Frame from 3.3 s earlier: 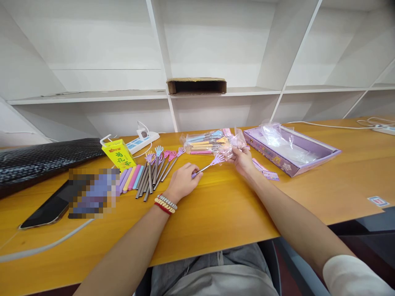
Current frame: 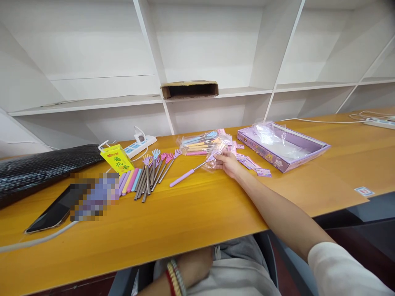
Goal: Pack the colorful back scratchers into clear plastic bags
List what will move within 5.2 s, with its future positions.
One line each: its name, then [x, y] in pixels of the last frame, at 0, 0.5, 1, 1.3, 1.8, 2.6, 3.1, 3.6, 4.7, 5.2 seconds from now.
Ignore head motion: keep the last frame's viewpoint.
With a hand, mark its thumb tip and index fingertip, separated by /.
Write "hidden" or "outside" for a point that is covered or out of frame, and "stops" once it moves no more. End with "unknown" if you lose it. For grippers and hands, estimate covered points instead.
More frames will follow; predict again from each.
purple back scratcher: [193, 170] [193, 170] [198, 166] [201, 165] [201, 165] [199, 164] [188, 176] [177, 170] [182, 169] [185, 166]
clear plastic bag: [217, 151] [218, 151] [222, 147] [222, 148] [218, 151] [215, 148] [192, 160] [176, 160] [185, 163] [192, 163]
left hand: [222, 267]/[220, 260] [199, 169]/[195, 164] [187, 178]/[183, 181] [193, 177]/[187, 180] [203, 179]/[202, 167] [205, 175]/[195, 160] [200, 168]/[201, 171] [187, 161]/[187, 161] [195, 166]/[195, 171] [199, 168]/[198, 174]
right hand: [214, 156]/[216, 155] [214, 156]/[216, 155] [219, 150]/[221, 152] [222, 147]/[223, 150] [211, 157]/[212, 159] [202, 170]/[202, 171] [201, 187]/[202, 187] [202, 196]/[192, 171] [199, 195]/[194, 170] [196, 195]/[195, 166]

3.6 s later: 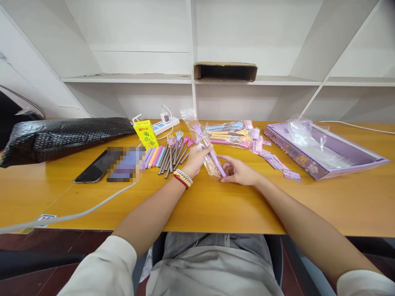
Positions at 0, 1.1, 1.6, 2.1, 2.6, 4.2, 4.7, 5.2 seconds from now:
purple back scratcher: [210, 151] [214, 152] [218, 149] [216, 148] [213, 142] [227, 164] stops
clear plastic bag: [201, 143] [210, 148] [217, 149] [214, 147] [207, 139] [213, 161] stops
left hand: [213, 146]/[211, 146] [221, 153]/[218, 157] [224, 155]/[221, 161] [222, 153]/[218, 156] [221, 155]/[216, 152] unknown
right hand: [223, 183]/[215, 157] [219, 182]/[218, 156] [216, 181]/[219, 152] [217, 179]/[219, 148] [218, 173]/[225, 164] [231, 181]/[239, 186] stops

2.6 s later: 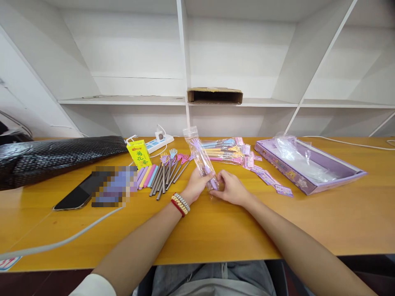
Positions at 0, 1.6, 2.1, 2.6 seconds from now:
purple back scratcher: [206, 164] [223, 193] stops
clear plastic bag: [201, 158] [208, 179] stops
right hand: [212, 192]/[219, 183] [226, 200]/[234, 205] stops

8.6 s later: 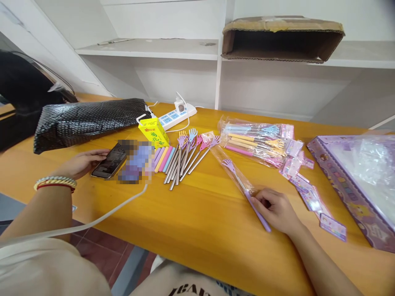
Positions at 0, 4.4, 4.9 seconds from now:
left hand: [108, 160]/[111, 152] [110, 165]/[112, 165] [113, 161]/[113, 165]

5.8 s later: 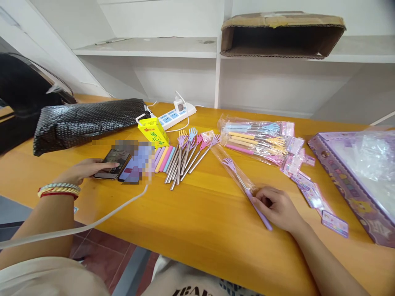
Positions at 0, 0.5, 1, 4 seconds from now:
left hand: [119, 164]/[116, 167] [120, 163]/[116, 167] [119, 162]/[116, 166] [106, 162]/[109, 163]

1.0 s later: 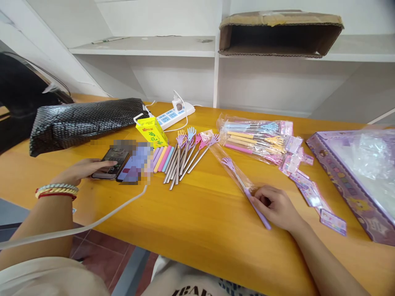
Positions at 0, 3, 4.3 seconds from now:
left hand: [118, 162]/[114, 166] [104, 163]/[108, 163] unknown

